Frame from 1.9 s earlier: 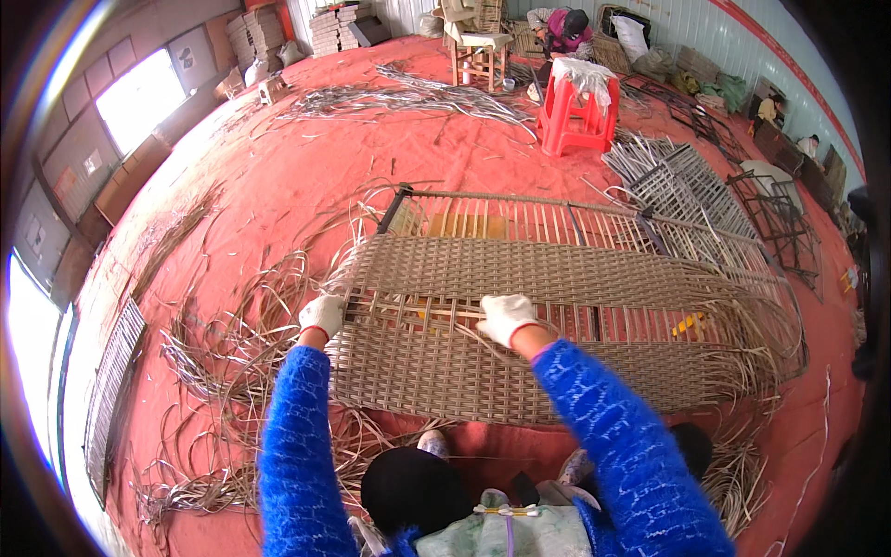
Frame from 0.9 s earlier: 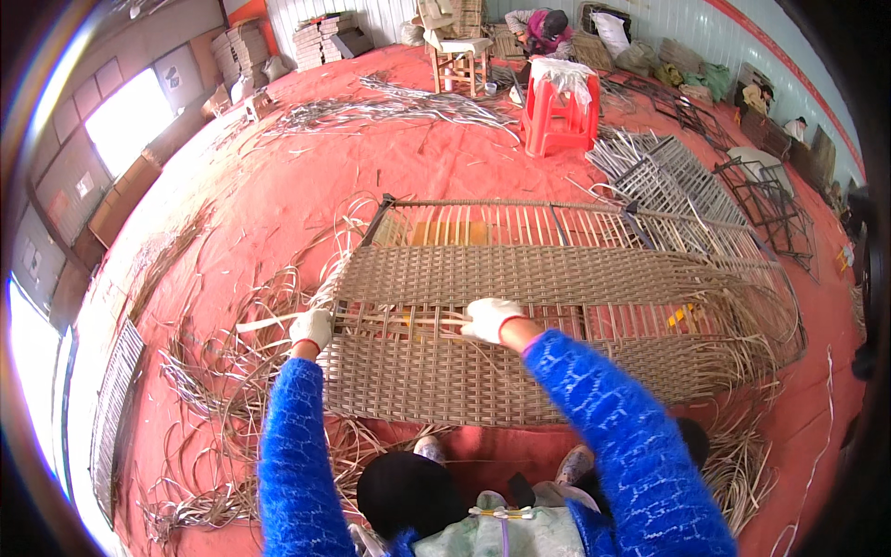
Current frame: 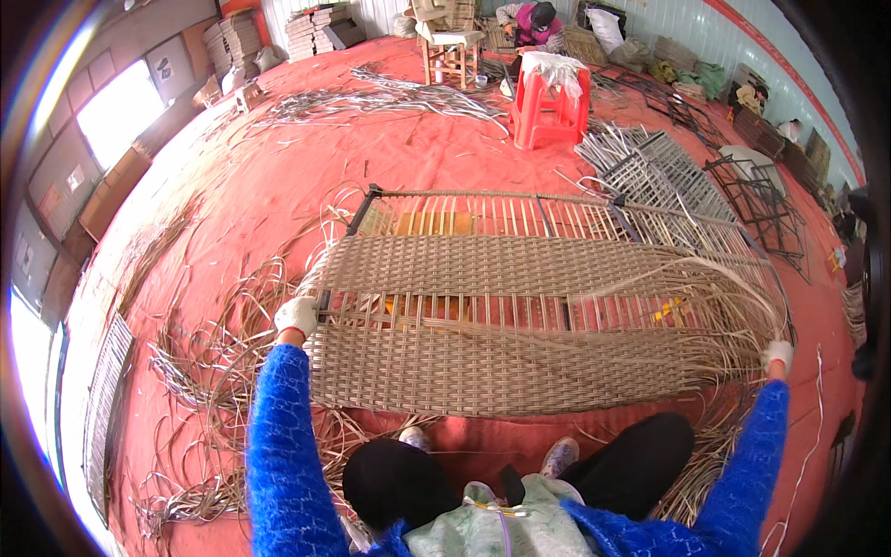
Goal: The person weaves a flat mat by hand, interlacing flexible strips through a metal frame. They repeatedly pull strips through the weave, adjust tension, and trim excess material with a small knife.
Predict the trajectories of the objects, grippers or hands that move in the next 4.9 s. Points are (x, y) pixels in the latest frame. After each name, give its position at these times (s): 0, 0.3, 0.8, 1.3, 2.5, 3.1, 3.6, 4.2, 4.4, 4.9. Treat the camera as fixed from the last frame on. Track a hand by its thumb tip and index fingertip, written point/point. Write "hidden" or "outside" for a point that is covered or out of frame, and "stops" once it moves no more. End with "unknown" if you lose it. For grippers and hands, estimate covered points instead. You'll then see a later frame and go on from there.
bunch of tan wicker strips: (613, 344) (621, 388) (651, 405) (702, 306) (540, 345) (557, 322) (594, 306) (543, 325) (544, 326) (548, 314)
left hand: (315, 310)/(315, 309) (312, 309)/(315, 308) (308, 307)/(310, 309) (332, 286)/(330, 284) (528, 352)/(532, 341) (527, 322)/(522, 320) (523, 305)/(517, 306) (528, 322)/(519, 322) (520, 319)/(511, 319) (455, 279)/(448, 273)
right hand: (775, 341)/(773, 344) (812, 380)/(810, 380) (792, 350)/(790, 353) (763, 252)/(753, 259) (543, 365)/(546, 344) (581, 334)/(582, 342) (652, 318)/(648, 328) (563, 335)/(561, 327) (566, 341)/(564, 355) (609, 325)/(611, 339)

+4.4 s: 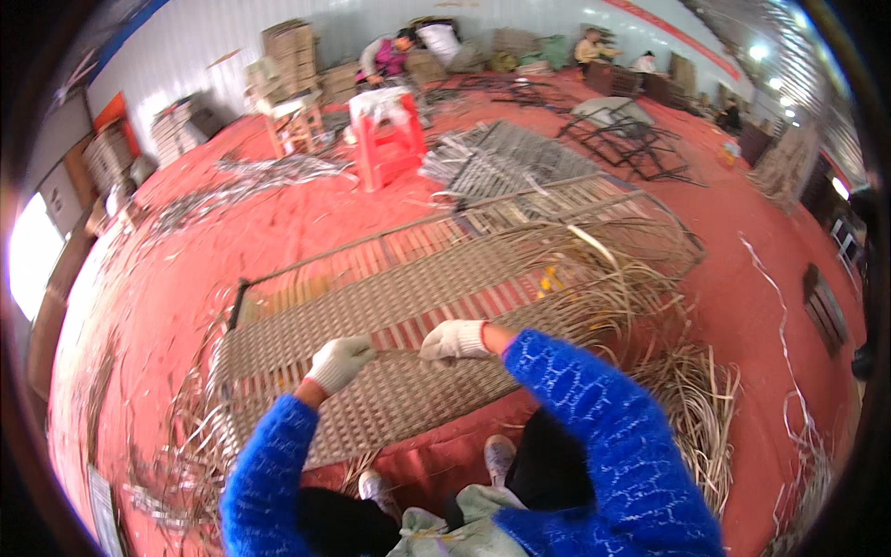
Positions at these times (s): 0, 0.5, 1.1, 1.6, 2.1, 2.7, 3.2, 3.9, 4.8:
bunch of tan wicker strips: (398, 352) (399, 340) (362, 342) (341, 361) (346, 344) (355, 355) (356, 354) (335, 347) (337, 414)
left hand: (374, 354)/(370, 357) (307, 340)/(302, 337) (308, 342)/(305, 343) (186, 388)/(183, 393) (328, 345)/(334, 330) (326, 358)/(327, 349) (348, 360)/(347, 358) (328, 354)/(330, 356) (318, 381)/(320, 379)
right hand: (422, 358)/(430, 370) (466, 326)/(475, 337) (407, 348)/(419, 358) (456, 339)/(468, 350) (348, 357)/(360, 366) (378, 351)/(389, 359) (365, 353)/(373, 356) (348, 346)/(341, 333) (331, 374)/(331, 370)

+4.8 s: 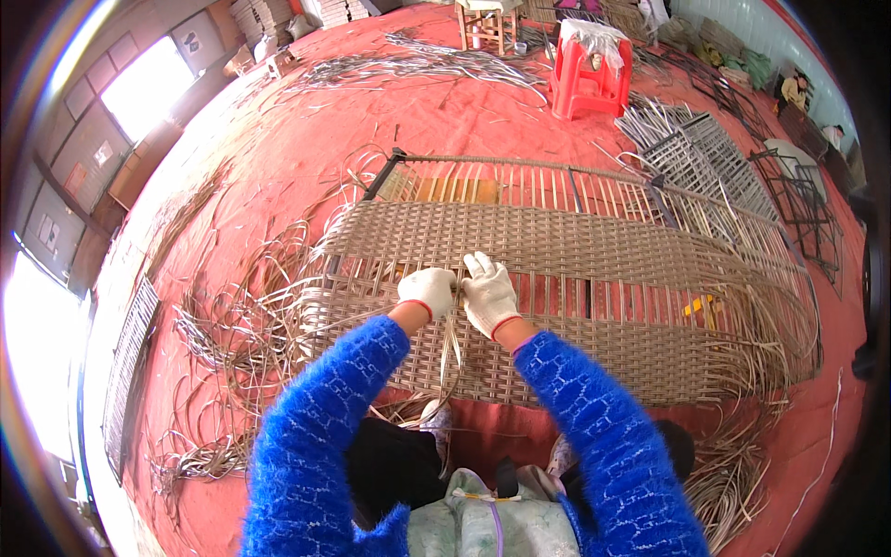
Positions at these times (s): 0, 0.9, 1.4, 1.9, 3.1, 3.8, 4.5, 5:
bunch of tan wicker strips: (451, 334) (455, 348) (452, 346) (453, 348) (451, 359) (454, 367) (540, 293) (573, 270)
left hand: (449, 292)/(450, 290) (476, 279)/(471, 279) (476, 286)/(472, 287) (507, 275)/(510, 272) (503, 286)/(491, 289) (535, 279)/(534, 274) (537, 297)/(527, 295) (571, 272)/(565, 271)
right hand: (466, 292)/(468, 286) (496, 285)/(499, 285) (490, 295)/(492, 293) (525, 263)/(527, 264) (515, 292)/(516, 291) (555, 270)/(558, 264) (547, 298)/(549, 298) (584, 264)/(588, 262)

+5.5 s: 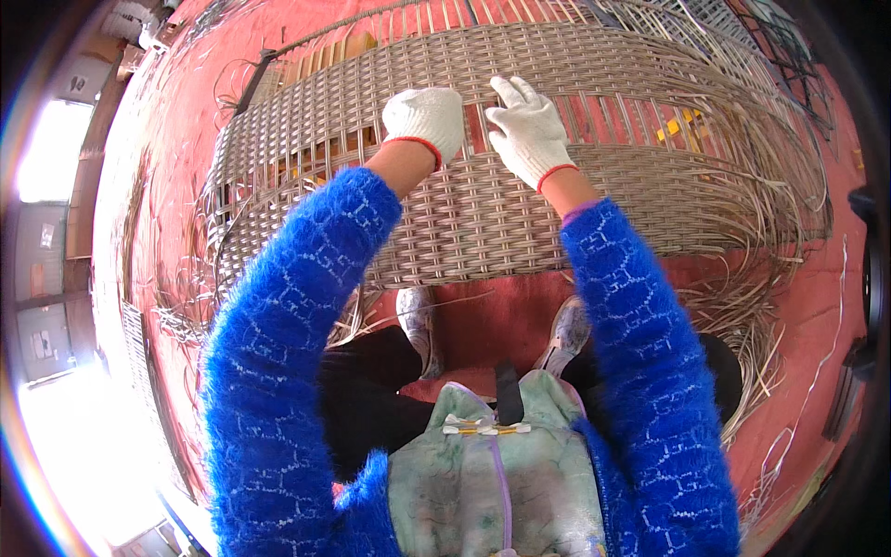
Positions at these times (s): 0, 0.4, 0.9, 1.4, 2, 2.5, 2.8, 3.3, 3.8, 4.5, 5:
bunch of tan wicker strips: (476, 102) (487, 111) (500, 113) (528, 102) (520, 114) (516, 111) (524, 111) (537, 118) (350, 249) stops
left hand: (449, 122)/(444, 124) (478, 131)/(468, 132) (486, 113)/(481, 101) (516, 101)/(500, 101) (515, 113)/(506, 109) (510, 110)/(495, 109) (508, 116)/(498, 112) (526, 102)/(516, 97) (377, 337)/(392, 329) (425, 333)/(428, 330) (437, 316)/(430, 313)
right hand: (498, 132)/(496, 121) (494, 128)/(491, 125) (520, 98)/(519, 98) (536, 93)/(542, 92) (522, 93)/(523, 86) (520, 89)/(521, 80) (529, 82)/(527, 76) (563, 101)/(565, 96) (579, 99)/(582, 95) (598, 110)/(599, 102) (601, 120)/(605, 100)

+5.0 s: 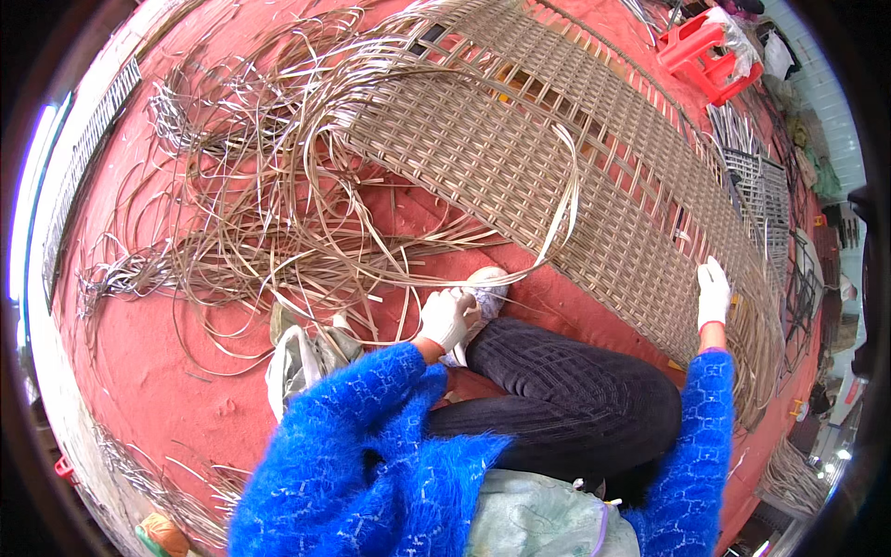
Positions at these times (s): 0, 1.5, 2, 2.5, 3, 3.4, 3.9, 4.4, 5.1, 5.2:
left hand: (477, 314)/(469, 306) (484, 307)/(467, 309) (491, 304)/(472, 303) (469, 308)/(462, 305) (467, 320)/(476, 312) (449, 308)/(461, 294) (456, 321)/(457, 316) (456, 306)/(451, 301) (452, 316)/(460, 311) (451, 314)/(459, 307)

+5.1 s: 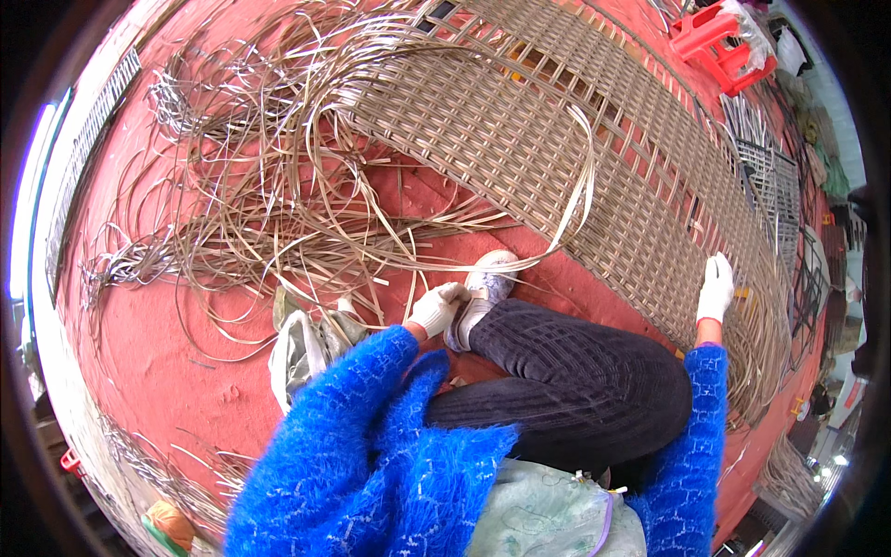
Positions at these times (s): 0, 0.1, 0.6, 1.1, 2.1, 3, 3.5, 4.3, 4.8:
bunch of tan wicker strips: (581, 198) (581, 198) (581, 198) (581, 198) (581, 198) (748, 269) (731, 242) (739, 259) (729, 255)
left hand: (459, 300)/(468, 294) (458, 298)/(466, 290) (470, 297)/(472, 292) (435, 268)/(437, 269) (451, 325)/(462, 309) (720, 244)/(710, 236) (717, 235)/(709, 228) (716, 243)/(716, 234) (709, 253)/(701, 245)
right hand: (710, 258)/(715, 253) (710, 258)/(716, 253) (710, 259)/(715, 254) (714, 260)/(718, 255) (710, 259)/(714, 253) (731, 264)/(728, 264) (719, 239)/(714, 234) (738, 257)/(738, 256) (710, 256)/(708, 257)

